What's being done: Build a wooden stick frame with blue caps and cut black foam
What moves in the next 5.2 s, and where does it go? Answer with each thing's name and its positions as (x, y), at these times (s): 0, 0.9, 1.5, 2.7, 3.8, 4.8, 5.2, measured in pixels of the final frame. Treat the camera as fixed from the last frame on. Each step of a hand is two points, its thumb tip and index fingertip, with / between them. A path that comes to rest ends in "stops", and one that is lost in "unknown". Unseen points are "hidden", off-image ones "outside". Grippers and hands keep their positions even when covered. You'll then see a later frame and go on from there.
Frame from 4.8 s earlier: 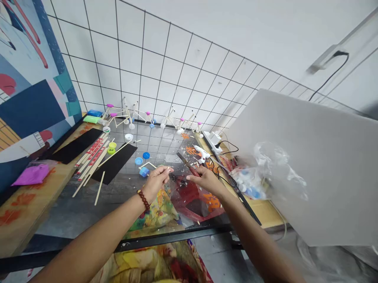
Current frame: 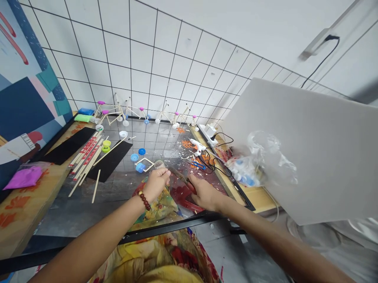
red-handled cutting pliers: (185, 181) (181, 168) (178, 171) hidden hidden (186, 182) (186, 182)
short wooden stick: (168, 172) (165, 167) (160, 160) (164, 165) (166, 166) (175, 176) (173, 172)
short wooden stick: hidden (163, 168) (156, 159) (163, 167) (164, 168) (174, 177) (171, 173)
left hand: (171, 172)/(168, 181) (168, 166)/(167, 164) (163, 158)/(161, 158) (170, 165)/(167, 165) (172, 168)/(168, 169) (180, 178)/(176, 183) (178, 171)/(176, 173)
right hand: (193, 193)/(188, 187) (183, 171)/(182, 172) (180, 168)/(179, 169) (170, 172)/(165, 170) (172, 174)/(167, 174) (171, 170)/(173, 174) (173, 175)/(171, 163)

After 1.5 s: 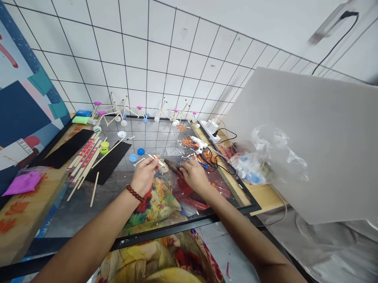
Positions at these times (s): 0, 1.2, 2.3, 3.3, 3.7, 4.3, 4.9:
red-handled cutting pliers: (178, 171) hidden hidden (185, 184) stops
short wooden stick: (158, 161) (163, 166) (165, 167) (174, 177) (172, 173) (168, 169) (172, 175)
short wooden stick: (154, 160) (161, 167) (162, 168) (173, 178) (170, 174) (167, 170) (171, 177)
left hand: (161, 159)/(159, 159) (168, 165)/(166, 165) (171, 169)/(167, 169) (179, 179)/(175, 184) (176, 171)/(175, 174) (174, 170)/(172, 170) (177, 175)/(176, 180)
right hand: (181, 168)/(179, 169) (169, 173)/(164, 170) (171, 174)/(166, 175) (170, 171)/(172, 174) (172, 176)/(170, 164) (167, 184)/(169, 158) (176, 171)/(171, 166)

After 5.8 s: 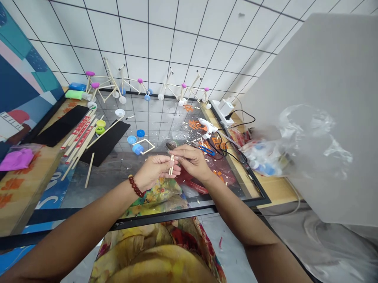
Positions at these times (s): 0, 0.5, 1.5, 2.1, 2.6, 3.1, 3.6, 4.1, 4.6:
short wooden stick: (172, 164) (169, 162) (173, 160) (170, 162) (170, 173) stops
short wooden stick: (171, 165) (167, 163) (170, 161) (169, 160) (176, 156) (173, 165) (161, 172) stops
square stick frame with blue cap: (142, 147) (142, 147) (142, 147) (142, 147) (142, 147) (146, 142) (164, 142) (172, 144) (167, 120)
left hand: (179, 162)/(178, 164) (176, 159)/(174, 160) (177, 159)/(178, 166) (173, 158)/(176, 160) (163, 155)/(166, 152) (148, 147)/(153, 141) (164, 132)/(166, 134) (169, 136)/(174, 137) (152, 112)/(148, 110)
right hand: (176, 157)/(168, 154) (170, 175)/(165, 151) (172, 159)/(167, 155) (176, 152)/(175, 152) (181, 146)/(180, 149) (173, 154)/(173, 151) (175, 144)/(175, 139) (181, 131)/(177, 130) (170, 116)/(169, 121)

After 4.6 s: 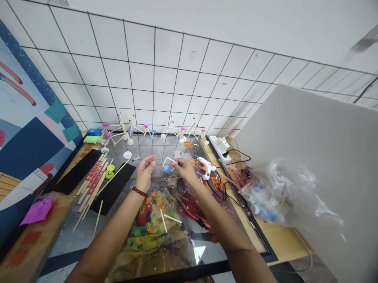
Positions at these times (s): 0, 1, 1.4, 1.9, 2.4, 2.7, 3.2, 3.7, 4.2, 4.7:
square stick frame with blue cap: (169, 164) (170, 166) (167, 168) (167, 165) (163, 164) (166, 165) (163, 164) (165, 169) (164, 172) (163, 172)
left hand: (156, 162)/(153, 158) (171, 174)/(169, 160) (170, 174)/(165, 160) (154, 174)/(157, 155) (149, 171)/(150, 155) (159, 164)/(160, 160) (161, 162)/(161, 164) stops
right hand: (172, 163)/(171, 166) (168, 169)/(167, 165) (178, 171)/(178, 166) (167, 169)/(168, 168) (165, 168)/(165, 169) (167, 167)/(167, 168) (164, 178)/(167, 165) (170, 167)/(169, 165) (167, 170)/(167, 172) (167, 171)/(167, 173)

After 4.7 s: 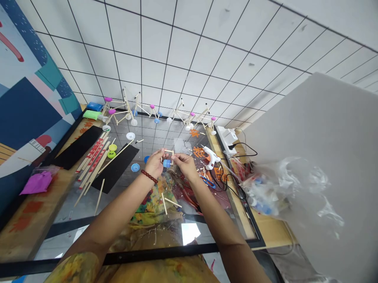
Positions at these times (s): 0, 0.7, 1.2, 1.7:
square stick frame with blue cap: (168, 157) (167, 153) (166, 154) (159, 151)
right hand: (172, 157)/(172, 159) (208, 155)/(210, 158) (211, 160)/(215, 166) unknown

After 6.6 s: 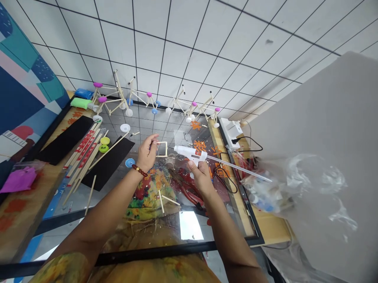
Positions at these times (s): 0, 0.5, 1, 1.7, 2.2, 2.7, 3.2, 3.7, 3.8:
short wooden stick: (171, 200) (171, 200) (171, 200) (171, 200) (171, 200) (167, 198) (198, 137) (196, 129) (194, 129)
square stick frame with blue cap: (161, 149) (161, 150) (160, 149) (152, 133) (144, 119) (126, 118) (159, 137) (167, 142) (167, 143)
white hot glue gun: (191, 154) (190, 154) (194, 153) (206, 147) (205, 153) (201, 159) (201, 159) hidden hidden
right hand: (188, 160)/(184, 158) (187, 161)/(183, 157) (193, 158)/(187, 168) (204, 152)/(201, 151) (204, 158)/(206, 160) (171, 195)/(171, 196) (198, 138)/(199, 140) (199, 126)/(199, 131) (196, 126)/(197, 132)

